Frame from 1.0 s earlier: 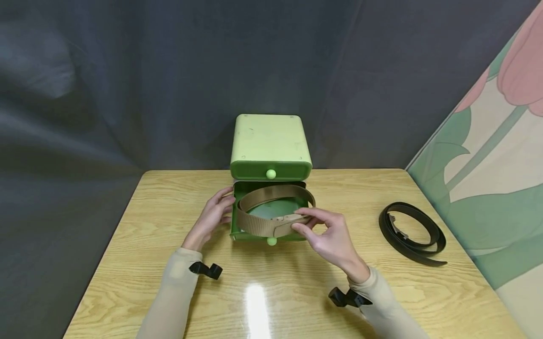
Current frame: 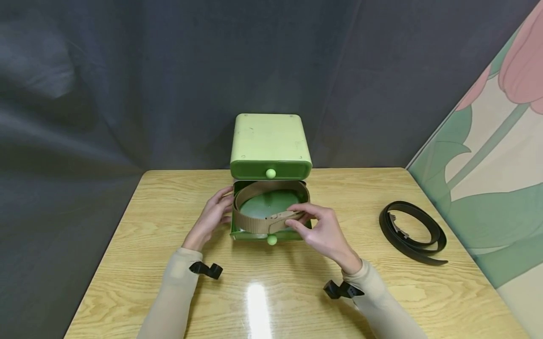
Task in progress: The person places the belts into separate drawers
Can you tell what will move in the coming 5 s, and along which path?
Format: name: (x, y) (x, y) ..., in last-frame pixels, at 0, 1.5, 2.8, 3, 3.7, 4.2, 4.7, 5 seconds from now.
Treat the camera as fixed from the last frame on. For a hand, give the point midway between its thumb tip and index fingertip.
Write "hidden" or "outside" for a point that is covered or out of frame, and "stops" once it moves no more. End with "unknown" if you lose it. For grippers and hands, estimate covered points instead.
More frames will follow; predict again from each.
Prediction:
right hand: (292, 218) (291, 218) (293, 223) (292, 222) (297, 221) (297, 226) (288, 240) (284, 245)

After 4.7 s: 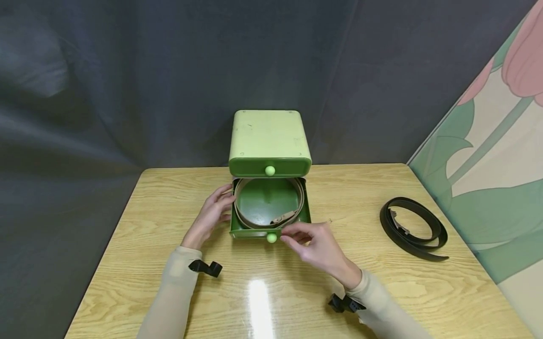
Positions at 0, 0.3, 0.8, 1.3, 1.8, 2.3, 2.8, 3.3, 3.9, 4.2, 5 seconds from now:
right hand: (288, 238) (284, 243) (277, 244) (276, 244) (275, 242) (277, 237) (277, 235) (278, 231) (278, 227) (278, 226) (277, 218)

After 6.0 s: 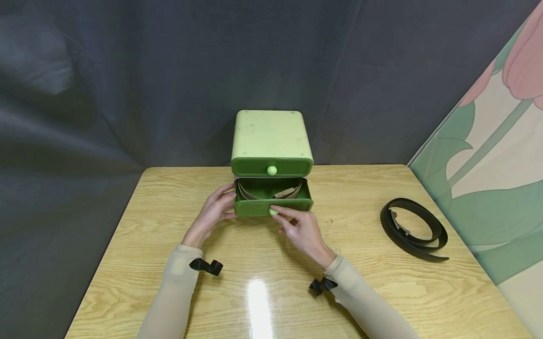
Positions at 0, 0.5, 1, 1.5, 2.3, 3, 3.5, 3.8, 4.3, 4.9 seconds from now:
green drawer with round knob: (273, 198) (273, 197) (272, 195) (272, 194) (272, 193) (272, 191) (271, 189) stops
right hand: (278, 213) (278, 210) (277, 206) (277, 204) (277, 202) (277, 198) (276, 194) stops

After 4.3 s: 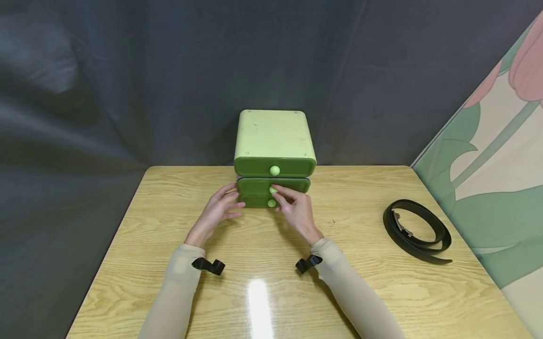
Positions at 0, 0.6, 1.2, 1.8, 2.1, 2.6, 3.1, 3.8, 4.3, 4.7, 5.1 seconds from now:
right hand: (278, 190) (280, 191) (282, 202) (276, 203) (276, 200) (276, 199) (276, 199) (276, 199) (277, 199) (275, 204) (275, 205)

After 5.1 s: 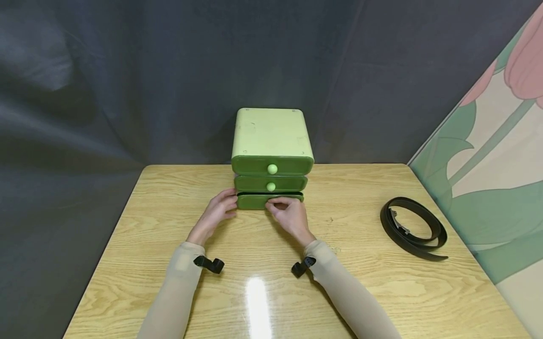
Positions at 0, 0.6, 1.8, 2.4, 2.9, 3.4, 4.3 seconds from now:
green drawer with round knob: (270, 202) (270, 203) (270, 206) (270, 208) (270, 209) stops
right hand: (273, 204) (272, 207) (273, 215) (273, 219) (273, 222) (273, 225) (273, 232)

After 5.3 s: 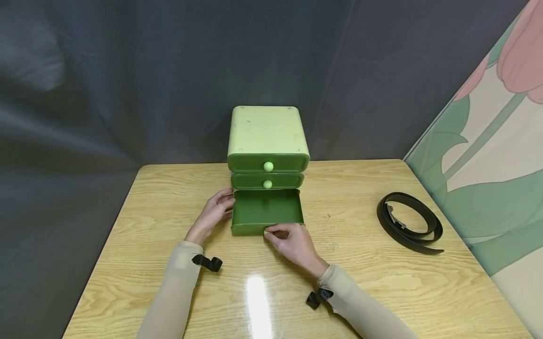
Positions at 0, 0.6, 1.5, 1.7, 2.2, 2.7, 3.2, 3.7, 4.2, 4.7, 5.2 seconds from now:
right hand: (271, 234) (270, 237) (273, 238) (274, 239) (274, 238) (282, 236) (300, 226) (312, 223) (322, 224) (335, 224) (347, 221)

